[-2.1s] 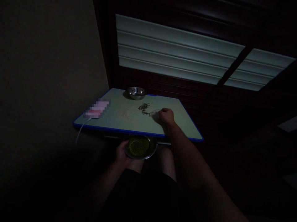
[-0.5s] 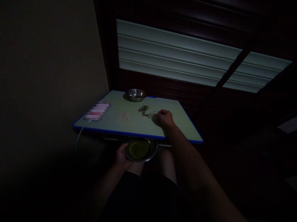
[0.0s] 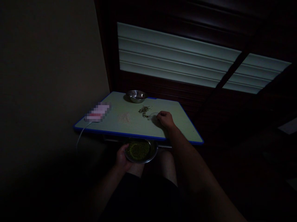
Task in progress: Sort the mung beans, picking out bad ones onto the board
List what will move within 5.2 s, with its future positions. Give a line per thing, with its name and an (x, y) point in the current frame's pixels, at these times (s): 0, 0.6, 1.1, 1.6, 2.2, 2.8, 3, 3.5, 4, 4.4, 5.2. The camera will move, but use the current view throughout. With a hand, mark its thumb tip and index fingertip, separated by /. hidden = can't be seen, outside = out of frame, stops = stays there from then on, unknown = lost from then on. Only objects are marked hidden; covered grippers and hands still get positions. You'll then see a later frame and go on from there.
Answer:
clear plastic scraper: (153, 117) (152, 116) (151, 116) (151, 113) (148, 115) stops
right hand: (158, 116)/(157, 118) (156, 117)/(156, 119) (155, 117)/(156, 119) (155, 114)/(154, 116) (153, 115)/(151, 117) stops

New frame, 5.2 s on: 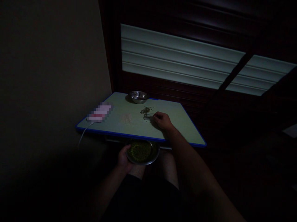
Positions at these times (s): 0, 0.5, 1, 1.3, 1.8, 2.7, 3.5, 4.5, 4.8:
clear plastic scraper: (149, 117) (148, 118) (152, 117) (149, 119) (144, 124) (141, 131) (157, 111) (155, 115) (156, 115)
right hand: (154, 118)/(152, 118) (153, 118)/(152, 119) (155, 117)/(155, 119) (154, 119)/(154, 120) (148, 127)/(147, 121) (146, 134)/(143, 128) (161, 112)/(162, 113) (160, 115)/(159, 116) (162, 116)/(160, 117)

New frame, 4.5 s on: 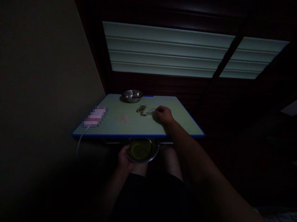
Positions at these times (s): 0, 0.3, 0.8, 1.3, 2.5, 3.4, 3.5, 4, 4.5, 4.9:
clear plastic scraper: (151, 112) (152, 112) (152, 113) (151, 113) (148, 114) (147, 114) (147, 114) (146, 113) (145, 114) (144, 116)
right hand: (156, 111)/(155, 112) (158, 112)/(157, 113) (156, 113)/(156, 114) (155, 114)/(155, 115) (152, 114)/(154, 116) (150, 114)/(152, 116) (150, 114)/(152, 116) (150, 114)/(151, 116) (148, 114)/(150, 115) (145, 117)/(147, 118)

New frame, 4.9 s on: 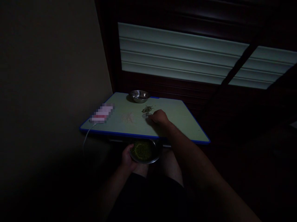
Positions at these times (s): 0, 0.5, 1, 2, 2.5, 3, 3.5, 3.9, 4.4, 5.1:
clear plastic scraper: (149, 117) (140, 116) (137, 117) (158, 111) (157, 112) stops
right hand: (150, 118)/(152, 119) (142, 119)/(144, 119) (137, 117)/(139, 118) (163, 113)/(162, 111) (161, 113)/(160, 113) (161, 113)/(159, 113) (160, 114)/(159, 114) stops

